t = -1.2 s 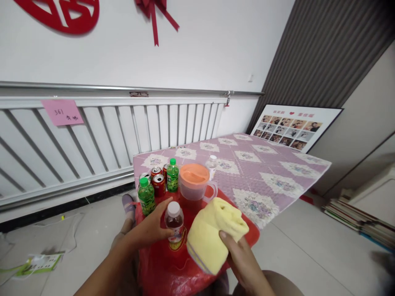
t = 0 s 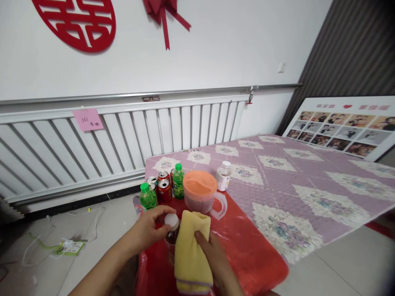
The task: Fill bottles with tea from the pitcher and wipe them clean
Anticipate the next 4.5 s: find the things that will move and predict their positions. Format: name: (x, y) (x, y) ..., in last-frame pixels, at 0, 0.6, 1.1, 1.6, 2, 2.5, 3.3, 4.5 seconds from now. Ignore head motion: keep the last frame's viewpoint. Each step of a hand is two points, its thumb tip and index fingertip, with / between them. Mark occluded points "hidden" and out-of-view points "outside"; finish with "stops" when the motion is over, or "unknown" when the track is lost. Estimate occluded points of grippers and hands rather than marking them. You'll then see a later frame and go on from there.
folded yellow cloth: (193, 251) (196, 258) (199, 247) (195, 260) (195, 256) (198, 261) (202, 261) (192, 271)
left hand: (168, 227)/(175, 213) (170, 231)/(177, 215) (173, 238)/(182, 220) stops
right hand: (194, 229)/(190, 225) (198, 238)/(190, 232) (200, 226)/(194, 229) (197, 239)/(190, 236) (198, 235)/(193, 233) (200, 243)/(196, 233) (202, 239)/(200, 232) (189, 258)/(186, 246)

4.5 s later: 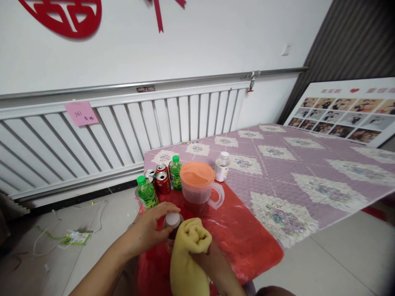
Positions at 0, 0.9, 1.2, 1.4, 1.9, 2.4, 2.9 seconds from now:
folded yellow cloth: (189, 257) (200, 252) (202, 254) (209, 247) (217, 231) (179, 248) (189, 237)
white-capped bottle of tea: (172, 233) (176, 237) (176, 233) (177, 230) (173, 229) (166, 225) (168, 230)
left hand: (169, 227)/(179, 212) (170, 233)/(184, 214) (180, 237)/(172, 202) (182, 237)/(170, 207) (171, 241)/(169, 209) (175, 239)/(174, 213) (174, 247)/(177, 216)
right hand: (187, 246)/(183, 235) (198, 232)/(195, 225) (200, 235)/(199, 225) (211, 227)/(207, 224) (213, 229)/(215, 224) (184, 252)/(183, 241) (184, 240)/(188, 223)

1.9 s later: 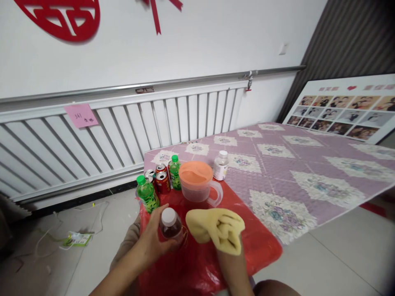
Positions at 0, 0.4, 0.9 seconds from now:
folded yellow cloth: (215, 228) (178, 244) (188, 234)
white-capped bottle of tea: (172, 227) (165, 223) (167, 228)
left hand: (170, 238)/(168, 207) (174, 236)/(173, 211) (174, 243)/(176, 213)
right hand: (211, 226)/(213, 221) (183, 249)/(182, 238) (183, 237)/(187, 220)

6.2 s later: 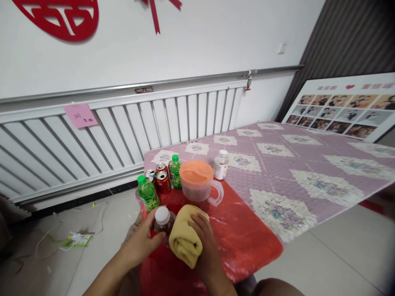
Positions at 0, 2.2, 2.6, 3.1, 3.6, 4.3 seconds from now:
folded yellow cloth: (187, 234) (176, 243) (173, 249) (186, 242) (177, 246) (163, 253)
white-capped bottle of tea: hidden (159, 220) (160, 222) (162, 226) (163, 231) (158, 221)
right hand: (185, 239)/(188, 224) (180, 245)/(176, 237) (178, 250)/(176, 242) (183, 248)/(186, 232) unknown

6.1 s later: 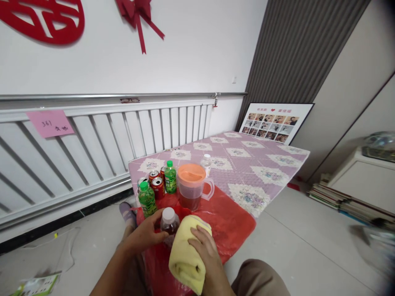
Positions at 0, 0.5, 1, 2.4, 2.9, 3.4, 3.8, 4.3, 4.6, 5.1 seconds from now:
folded yellow cloth: (189, 253) (184, 251) (186, 240) (184, 245) (182, 243) (182, 232) (180, 246) (184, 238) (181, 235) (182, 250)
white-capped bottle of tea: (170, 226) (168, 226) (168, 224) hidden (166, 223) (164, 220) (166, 223) (165, 223) (165, 222) (167, 227)
right hand: (188, 256)/(186, 242) (187, 254)/(181, 243) (182, 245)/(182, 231) (184, 248)/(180, 235) (180, 250)/(178, 236) (180, 237)/(180, 221) (183, 249)/(177, 238) (182, 242)/(181, 226) (177, 242)/(178, 225) (184, 251)/(179, 240)

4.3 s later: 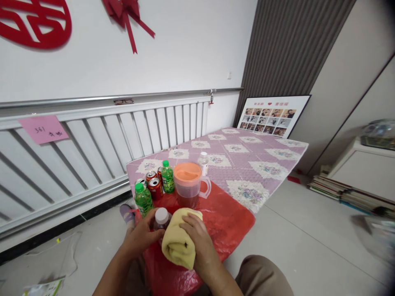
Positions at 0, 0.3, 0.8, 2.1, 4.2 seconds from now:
folded yellow cloth: (181, 238) (178, 235) (180, 249) (180, 245) (192, 229)
right hand: (179, 242)/(178, 226) (174, 242)/(175, 225) (182, 251)/(176, 240) (176, 252)/(177, 234) (188, 235)/(186, 214)

